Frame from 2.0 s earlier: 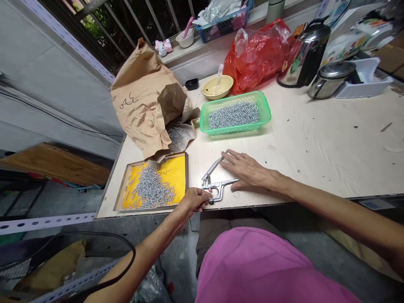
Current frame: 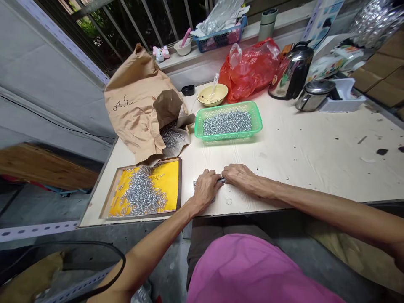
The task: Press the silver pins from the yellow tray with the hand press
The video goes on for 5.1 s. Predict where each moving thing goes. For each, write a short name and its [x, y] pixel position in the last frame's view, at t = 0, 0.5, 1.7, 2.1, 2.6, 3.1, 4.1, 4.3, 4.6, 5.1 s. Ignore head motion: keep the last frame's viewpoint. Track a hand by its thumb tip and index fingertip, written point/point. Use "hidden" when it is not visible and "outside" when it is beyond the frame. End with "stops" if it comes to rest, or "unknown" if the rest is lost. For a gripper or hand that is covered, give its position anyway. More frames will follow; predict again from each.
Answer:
silver hand press pliers: [219, 180] [208, 188] [206, 193] [206, 193] [208, 191] [209, 188] [210, 189] stops
silver pin: hidden [202, 202] [216, 111] hidden hidden hidden hidden hidden hidden hidden
silver pin: hidden hidden hidden hidden [187, 194] [202, 199] [201, 201] [201, 202] stops
left hand: [222, 183]/[219, 182] [239, 201]/[235, 186] [172, 184]/[175, 178] [160, 180]/[164, 181] [185, 189]/[186, 189] [204, 196]/[203, 200] [204, 199]/[200, 204] [205, 200]/[201, 204] [204, 201]/[200, 206] [207, 202]/[202, 207]
right hand: [225, 179]/[226, 180] [222, 167]/[223, 167] [221, 117]/[215, 109] [220, 184]/[215, 179] [219, 194]/[213, 190] [223, 191]/[216, 187] [224, 194]/[213, 164] [223, 191]/[211, 166] [223, 189]/[212, 172] [226, 198]/[216, 168]

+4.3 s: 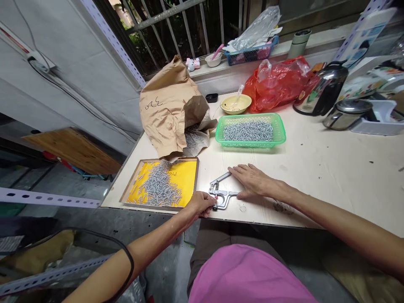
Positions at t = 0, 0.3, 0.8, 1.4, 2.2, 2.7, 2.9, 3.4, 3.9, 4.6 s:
left hand: [219, 200]/[215, 204] [218, 201]/[214, 206] [222, 203]/[215, 207] [218, 205]/[215, 213] [243, 202]/[237, 190] [236, 197]/[237, 197] [238, 198]/[236, 193] [257, 215]/[254, 200] [253, 216]/[251, 204] [171, 185]/[174, 188]
right hand: [238, 195]/[229, 169] [238, 194]/[230, 175] [240, 203]/[233, 172] [240, 196]/[233, 181] [243, 200]/[245, 195] [241, 198]/[247, 200] [242, 196]/[246, 195] [239, 172]/[242, 173] [217, 202]/[218, 204] [240, 134]/[240, 124]

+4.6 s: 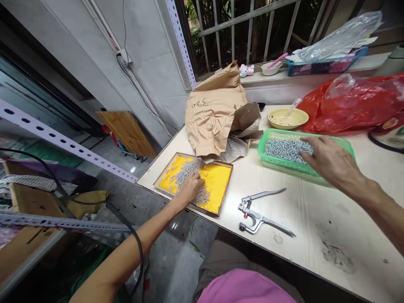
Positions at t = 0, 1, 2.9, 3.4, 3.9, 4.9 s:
silver hand press pliers: [258, 215] [258, 208] [261, 200] [259, 200] stops
left hand: [202, 182]/[204, 185] [250, 212]/[246, 215] [271, 221]/[269, 207] unknown
right hand: [299, 150]/[300, 139] [281, 218]/[278, 220] [274, 214]/[267, 204] unknown

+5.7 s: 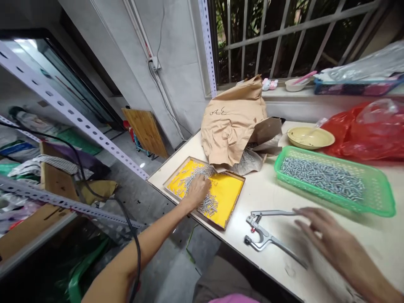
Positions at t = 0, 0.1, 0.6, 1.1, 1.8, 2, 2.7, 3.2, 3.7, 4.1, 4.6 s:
silver hand press pliers: [265, 232] [265, 232] [268, 228] [275, 221] [275, 223] [273, 223] [270, 220] [282, 219] [286, 221] [285, 222] [268, 221]
silver pin: hidden hidden [222, 187] [263, 226] [264, 231] [263, 230] [264, 232] hidden hidden hidden [255, 229]
left hand: [209, 183]/[207, 186] [210, 184]/[209, 186] [225, 191]/[224, 191] [267, 226]/[262, 229] [275, 237]/[259, 234] [273, 236]/[258, 233] [271, 234]/[259, 234] [282, 233]/[285, 221] [294, 233]/[289, 219] [290, 234]/[290, 220] [314, 277]/[310, 250]
right hand: [302, 223]/[296, 209] [292, 242]/[283, 230] [295, 247]/[289, 244] [309, 239]/[300, 239] [303, 240]/[300, 231] [297, 238]/[292, 202] [292, 234]/[283, 204] [293, 233]/[291, 216] [298, 233]/[301, 224] [297, 237]/[301, 225] [290, 207]/[288, 209]

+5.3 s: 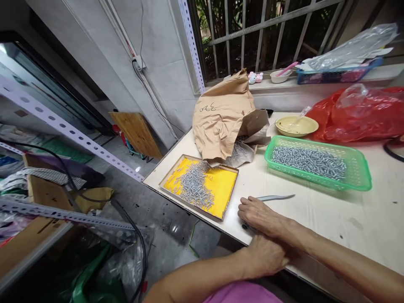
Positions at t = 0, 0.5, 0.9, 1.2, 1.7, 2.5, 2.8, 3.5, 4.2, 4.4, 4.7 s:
silver hand press pliers: [261, 206] [261, 205] [262, 204] [265, 213] [260, 217] [263, 212] [263, 212] [269, 215] [266, 214] [267, 212] [277, 210]
silver pin: hidden hidden hidden hidden hidden [242, 203] [252, 214] [254, 221] stops
left hand: [295, 252]/[296, 231] [290, 252]/[296, 234] [295, 254]/[294, 233] [269, 221]/[270, 213] [204, 179]/[203, 182] [243, 202]/[239, 202] [256, 212]/[251, 215] [260, 224]/[252, 224] [258, 223]/[249, 226] [258, 218]/[250, 221] [276, 220]/[279, 204]
right hand: [245, 217]/[245, 220] [247, 217]/[245, 221] [245, 210]/[237, 209] [310, 144]/[300, 137] [294, 217]/[287, 209] [291, 234]/[282, 227] [294, 230]/[288, 232] [293, 232]/[291, 224] [282, 225]/[281, 205] [283, 222]/[284, 210] [284, 225]/[282, 206]

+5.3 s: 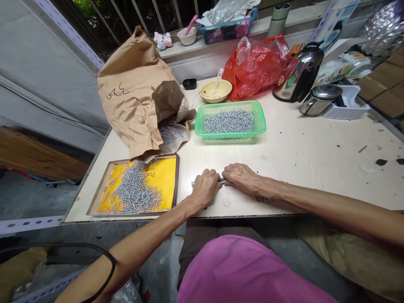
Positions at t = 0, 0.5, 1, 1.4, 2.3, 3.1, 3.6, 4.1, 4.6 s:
silver hand press pliers: [219, 180] [205, 190] [207, 182] [205, 185] [194, 202] [206, 191] stops
silver pin: [199, 203] [199, 204] hidden hidden [203, 121] hidden hidden hidden hidden
silver pin: hidden hidden hidden hidden hidden [189, 192] [196, 193] [197, 197] [197, 200]
left hand: [220, 185]/[218, 183] [239, 203]/[236, 189] [238, 209]/[236, 193] [165, 211]/[169, 206] [149, 186]/[153, 190] [189, 194]/[190, 200] [194, 192]/[196, 195] [197, 194]/[197, 197] [199, 199]/[196, 204]
right hand: [225, 183]/[227, 182] [226, 167]/[227, 166] [198, 209]/[198, 208] [196, 203]/[200, 203] [204, 122]/[200, 117] [224, 192]/[224, 195] [226, 193]/[225, 194] stops

